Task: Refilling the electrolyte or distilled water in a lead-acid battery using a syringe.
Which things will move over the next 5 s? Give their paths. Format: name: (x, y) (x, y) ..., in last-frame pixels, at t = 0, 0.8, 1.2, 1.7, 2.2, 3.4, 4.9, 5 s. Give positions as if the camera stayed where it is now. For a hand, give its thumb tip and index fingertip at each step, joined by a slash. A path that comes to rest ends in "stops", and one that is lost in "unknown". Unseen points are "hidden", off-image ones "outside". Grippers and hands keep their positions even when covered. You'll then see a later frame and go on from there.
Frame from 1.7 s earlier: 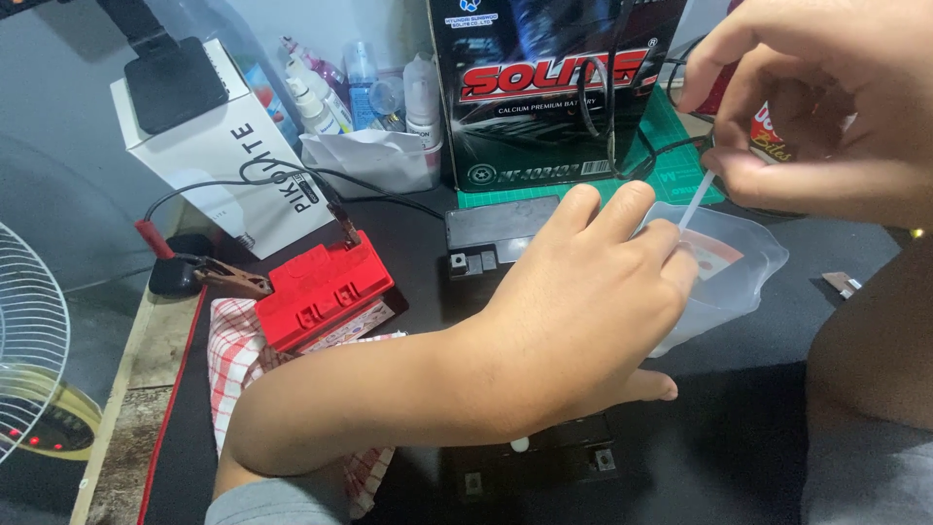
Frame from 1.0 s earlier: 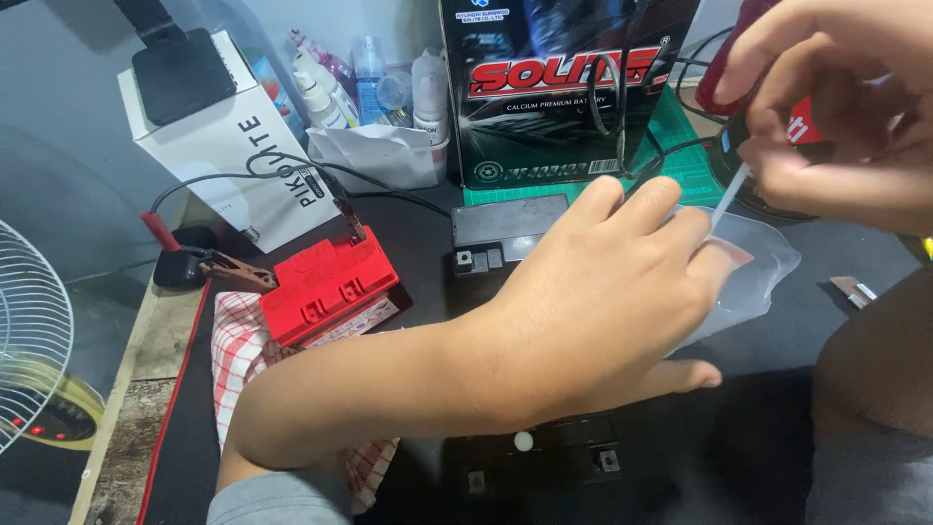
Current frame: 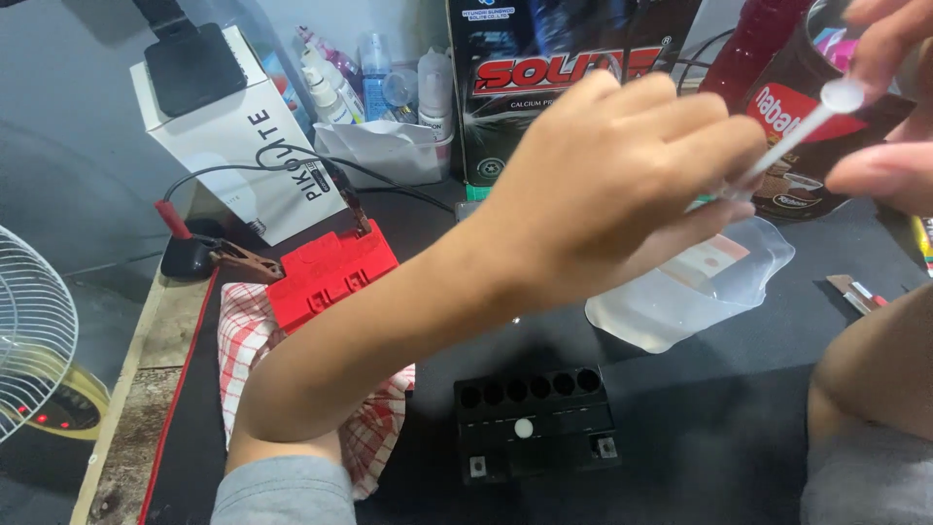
clear plastic syringe: (741, 185) (628, 132) (534, 260) (542, 286) (496, 320) (397, 392) (388, 407) (390, 405)
left hand: (742, 206)/(728, 160) (606, 248)/(521, 160) (433, 361)/(409, 364) (445, 333)/(419, 352) (398, 317)/(388, 375) (383, 283)/(418, 251) (344, 356)/(431, 274) (356, 350)/(429, 276)
right hand: (836, 164)/(859, 86) (604, 218)/(610, 215) (513, 326)/(498, 324) (519, 352)/(514, 349) (494, 372)/(508, 362) (568, 503)/(547, 334) (567, 482)/(541, 370) (567, 482)/(541, 369)

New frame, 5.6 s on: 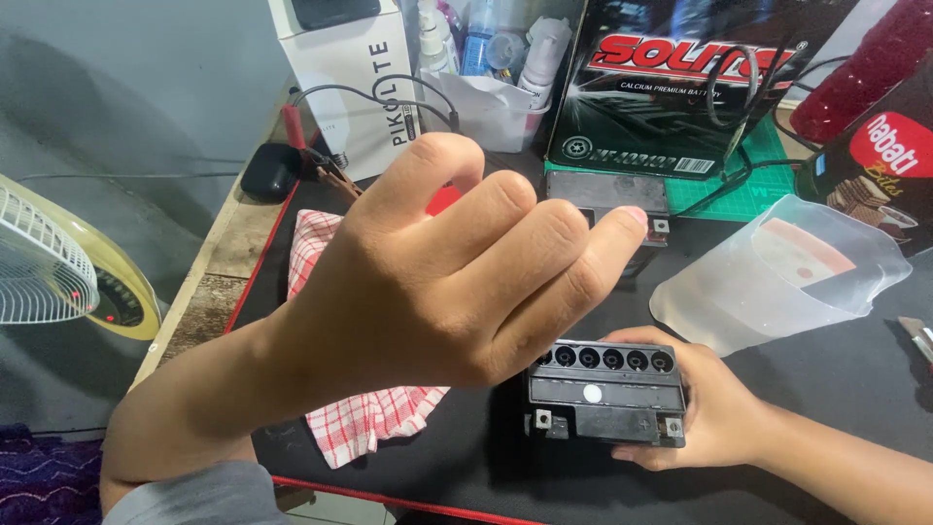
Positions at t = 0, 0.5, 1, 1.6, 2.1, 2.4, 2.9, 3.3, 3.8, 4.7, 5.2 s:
left hand: (590, 206)/(623, 209) (589, 219)/(624, 219) (600, 232)/(609, 238) (603, 246)/(589, 262) (603, 246)/(568, 276) (611, 254)/(558, 288) (608, 262)/(539, 312) (612, 270)/(545, 315) (604, 279)/(547, 319) (587, 327)/(545, 369) (586, 322)/(541, 365)

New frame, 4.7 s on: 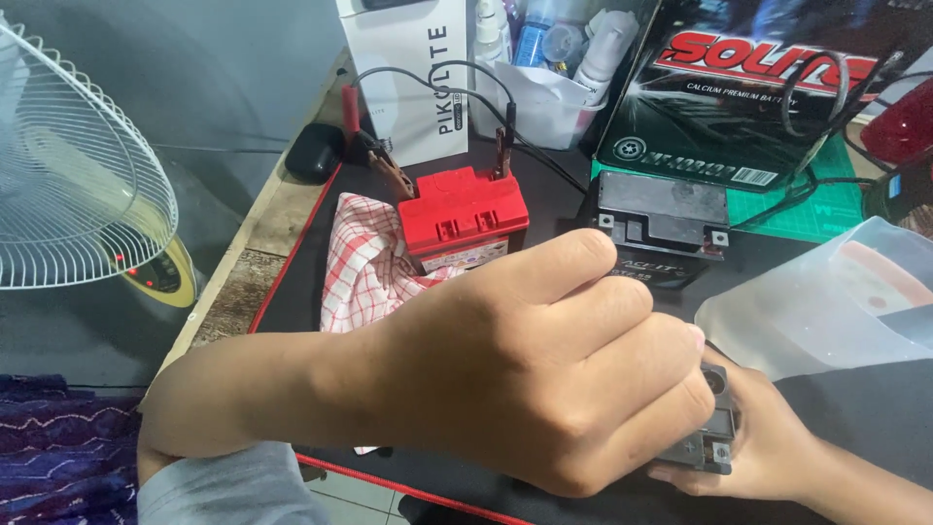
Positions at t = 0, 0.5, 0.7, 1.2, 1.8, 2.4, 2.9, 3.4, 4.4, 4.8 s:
left hand: (678, 347)/(617, 386) (675, 341)/(612, 380) (677, 348)/(616, 380) (669, 339)/(601, 387) (671, 269)/(589, 336) (814, 264)/(765, 284) outside outside outside (923, 236)/(927, 248)
right hand: (654, 470)/(661, 371) (653, 474)/(657, 365) (653, 474)/(656, 373) (652, 475)/(655, 366) (654, 473)/(657, 371) (695, 511)/(735, 361) unknown

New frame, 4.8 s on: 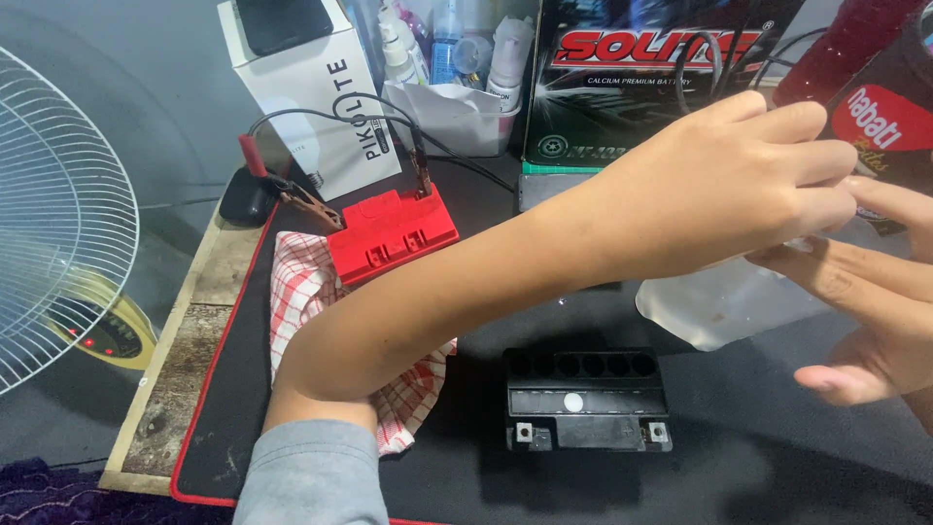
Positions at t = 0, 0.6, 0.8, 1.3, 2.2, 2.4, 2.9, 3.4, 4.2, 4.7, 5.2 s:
clear plastic syringe: (795, 244) (794, 240) (783, 231) (788, 227) (783, 245) (782, 248) (779, 257) (776, 265) (778, 264) (773, 257) (780, 256)
left hand: (792, 201)/(792, 213) (823, 159)/(808, 190) (850, 139)/(833, 157) (886, 113)/(841, 128) (825, 142)/(881, 164) (837, 137)/(875, 163) (849, 134)/(848, 164) (861, 134)/(853, 158) (863, 128)/(826, 170) (850, 112)/(831, 152) (870, 117)/(884, 144)
right hand: (805, 377)/(759, 255) (781, 344)/(751, 242) (765, 347)/(748, 242) (750, 325)/(746, 230) (749, 321)/(744, 235) (748, 323)/(745, 237) (739, 329)/(759, 252) (744, 313)/(778, 233) (745, 315)/(778, 223) (756, 314)/(778, 230) (753, 308)/(781, 223)

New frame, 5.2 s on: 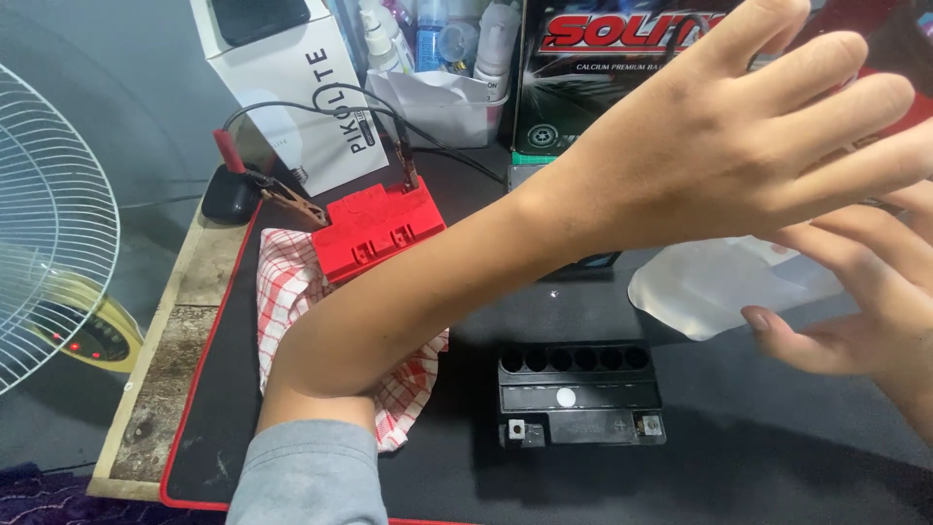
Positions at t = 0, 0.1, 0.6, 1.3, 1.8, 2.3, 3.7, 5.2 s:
clear plastic syringe: (773, 248) (777, 248) (863, 142) (491, 197) (541, 294) (539, 286) (547, 315) hidden
left hand: (866, 103)/(880, 131) (871, 101)/(900, 133) (932, 5)/outside (487, 163)/(413, 30) (529, 289)/(561, 143) (522, 277)/(569, 150) (530, 237)/(565, 193) (518, 288)/(574, 248)
right hand: (745, 299)/(773, 213) (750, 292)/(770, 208) (815, 321)/(894, 230) outside/(760, 455) (599, 459)/(589, 337) stops

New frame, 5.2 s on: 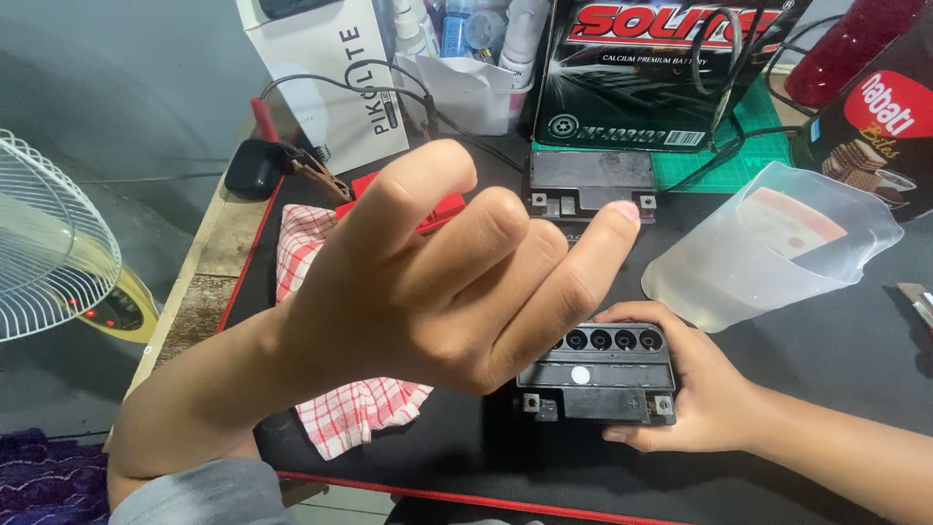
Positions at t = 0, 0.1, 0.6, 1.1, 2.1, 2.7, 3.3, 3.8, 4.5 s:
left hand: (563, 235)/(613, 204) (604, 279)/(616, 213) (584, 255)/(595, 238) (582, 257)/(583, 257) (598, 273)/(578, 276) (601, 279)/(566, 297) (604, 288)/(567, 306) (603, 289)/(561, 312) (602, 296)/(560, 314)

